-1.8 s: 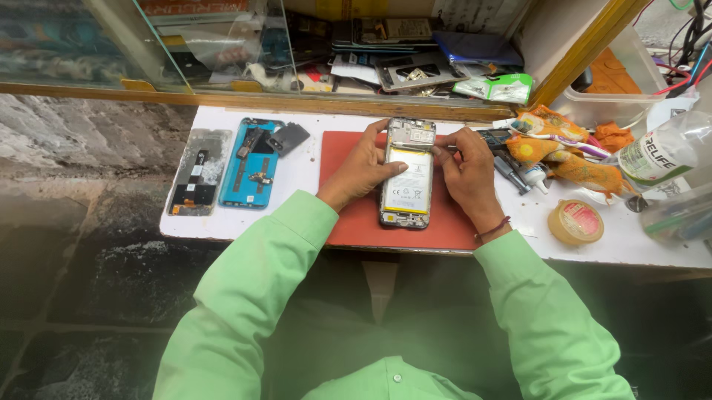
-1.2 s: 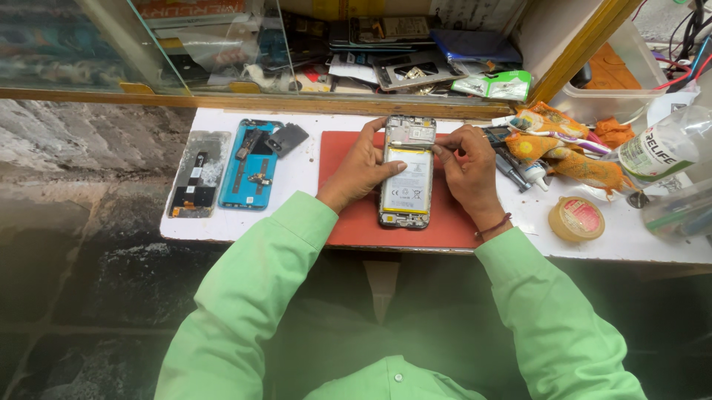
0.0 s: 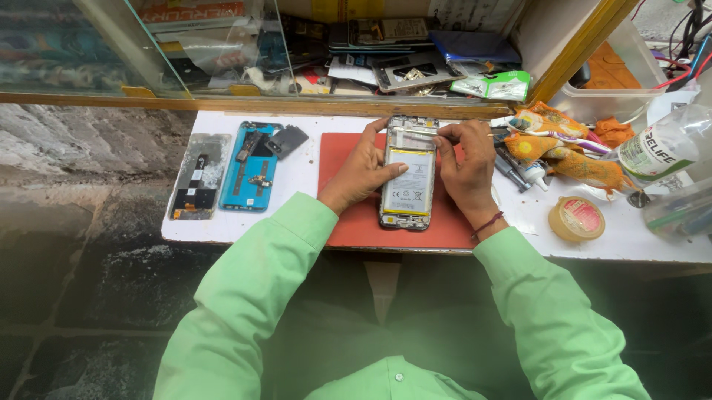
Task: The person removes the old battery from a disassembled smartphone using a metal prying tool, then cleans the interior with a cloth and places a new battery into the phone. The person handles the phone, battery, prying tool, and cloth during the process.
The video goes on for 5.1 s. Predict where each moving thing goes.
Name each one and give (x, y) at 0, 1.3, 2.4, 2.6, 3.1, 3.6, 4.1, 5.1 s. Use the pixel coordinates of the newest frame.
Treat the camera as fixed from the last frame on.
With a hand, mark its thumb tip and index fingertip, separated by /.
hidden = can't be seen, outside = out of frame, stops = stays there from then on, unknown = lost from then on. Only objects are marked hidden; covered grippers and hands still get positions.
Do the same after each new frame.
metal tweezers (prying tool): (438, 137) (437, 147) (442, 133) (441, 136) (437, 147) (438, 148) (437, 144) (446, 125)
right hand: (438, 138)/(444, 136) (434, 150)/(439, 146) (432, 131)/(443, 130) (431, 135)/(441, 134) (432, 149)/(437, 141) (434, 154)/(439, 145) (438, 146)/(440, 143) (444, 125)/(449, 122)

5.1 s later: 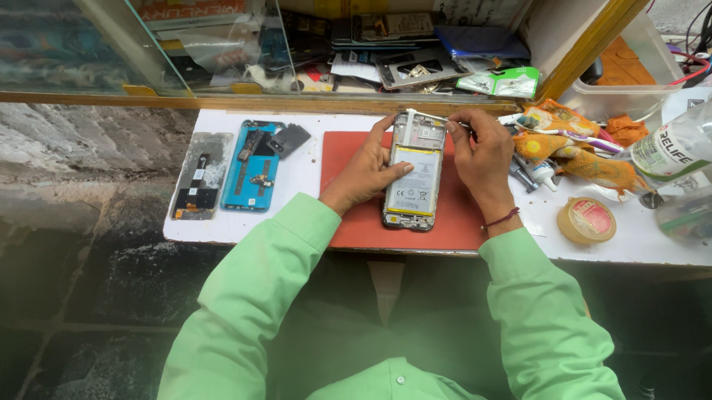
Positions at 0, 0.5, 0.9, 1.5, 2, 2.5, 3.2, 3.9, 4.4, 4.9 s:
metal tweezers (prying tool): (452, 122) (442, 149) (444, 144) (442, 147) (442, 145) (450, 133) (447, 143) stops
right hand: (450, 122)/(454, 120) (442, 154)/(448, 142) (446, 148)/(446, 143) (447, 152)/(445, 144) (447, 148)/(443, 141) (446, 133)/(452, 131) (445, 144)/(450, 136) (446, 145)/(450, 143) (445, 153)/(444, 142) (446, 145)/(444, 138)

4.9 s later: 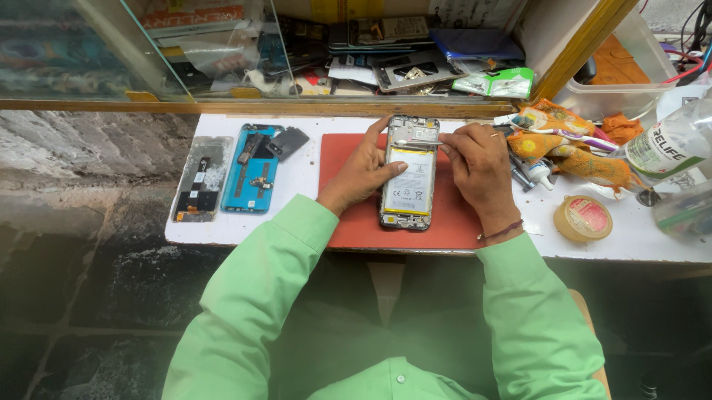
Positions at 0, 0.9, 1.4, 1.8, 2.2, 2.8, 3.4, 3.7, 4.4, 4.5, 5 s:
metal tweezers (prying tool): (442, 143) (453, 126) (443, 144) (442, 151) (442, 144) (443, 146) (442, 144) (452, 125) (444, 152) stops
right hand: (443, 146)/(442, 139) (454, 128)/(457, 122) (444, 145)/(445, 138) (437, 157)/(444, 141) (440, 144)/(445, 141) (442, 147)/(441, 141) (440, 142)/(447, 140) (449, 124)/(455, 128) (441, 160)/(445, 147) (442, 154)/(446, 145) (448, 144)/(450, 143)

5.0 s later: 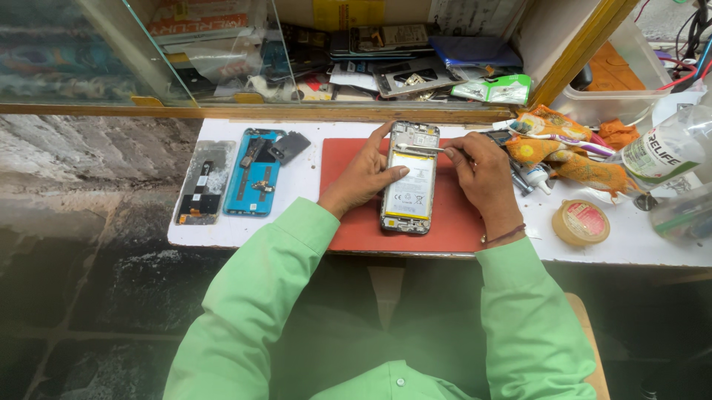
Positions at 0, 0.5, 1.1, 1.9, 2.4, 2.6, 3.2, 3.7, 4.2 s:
metal tweezers (prying tool): (443, 151) (444, 155) (442, 149) (456, 126) (448, 144) (443, 154) stops
right hand: (447, 149)/(450, 148) (441, 162)/(444, 151) (444, 152)/(443, 147) (452, 126)/(460, 128) (445, 145)/(452, 146) (439, 157)/(447, 150) (443, 151)/(449, 152) (442, 155)/(443, 147) (443, 150)/(445, 146)

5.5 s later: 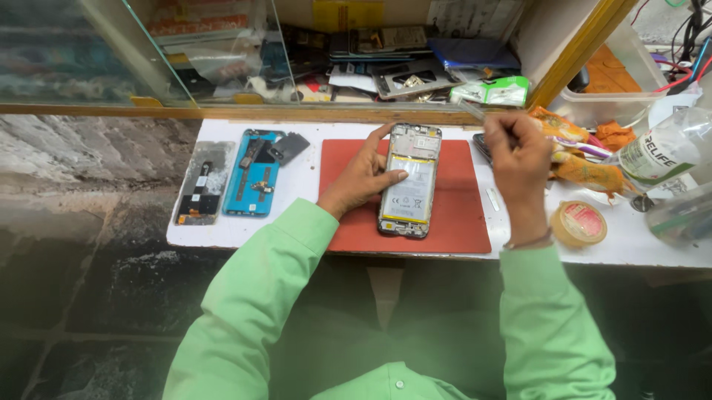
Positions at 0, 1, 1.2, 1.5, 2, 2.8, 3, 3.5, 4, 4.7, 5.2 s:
metal tweezers (prying tool): (489, 120) (452, 171) (445, 172) (440, 178) (437, 178) (423, 322) (440, 325) (447, 310) (544, 219) (503, 222) (490, 220)
left hand: (403, 176)/(391, 124) (393, 160)/(380, 136) (400, 173)/(394, 134) (402, 170)/(407, 164) (394, 158)/(384, 168) (406, 341)/(377, 325) (406, 344)/(374, 330) (403, 328)/(370, 317) (331, 183)/(337, 189) (327, 137)/(333, 147) (312, 113)/(301, 124)
right hand: (488, 123)/(488, 124) (447, 174)/(450, 167) (441, 176)/(445, 169) (434, 179)/(437, 174) (438, 177)/(442, 179) (442, 332)/(456, 327) (474, 331)/(477, 323) (475, 315)/(483, 311) (541, 227)/(547, 231) (500, 222)/(494, 223) (488, 220)/(485, 220)

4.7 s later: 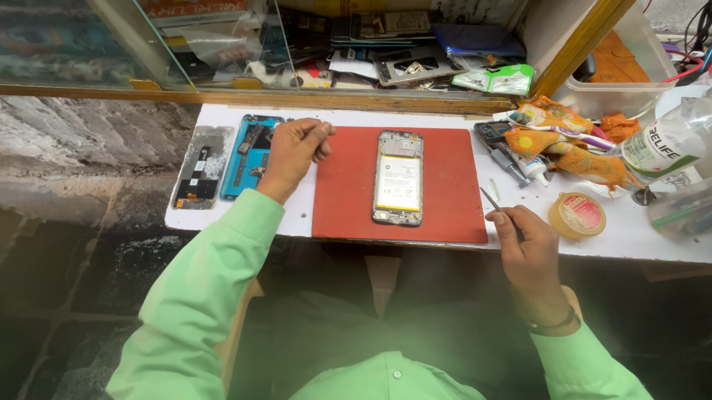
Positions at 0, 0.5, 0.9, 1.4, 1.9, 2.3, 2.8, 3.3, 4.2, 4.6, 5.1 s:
metal tweezers (prying tool): (502, 213) (489, 211) (453, 229) (436, 247) (441, 245) (469, 251) (510, 237) (509, 235) (463, 207) (457, 204) (453, 229)
left hand: (328, 125)/(334, 135) (313, 100)/(301, 111) (398, 233)/(397, 212) (407, 238)/(416, 229) (394, 222)/(401, 223) (408, 233)/(414, 233) (432, 248)/(434, 239) (430, 185)/(402, 122) (403, 143)/(394, 138) (406, 141)/(397, 138) (387, 129)/(391, 121)
right hand: (499, 213)/(493, 215) (487, 211)/(484, 211) (459, 238)/(449, 229) (437, 255)/(434, 244) (446, 261)/(452, 243) (467, 262)/(463, 243) (485, 243)/(484, 227) (492, 250)/(483, 227) (439, 210)/(440, 198) (435, 208)/(438, 198) (431, 222)/(437, 212)

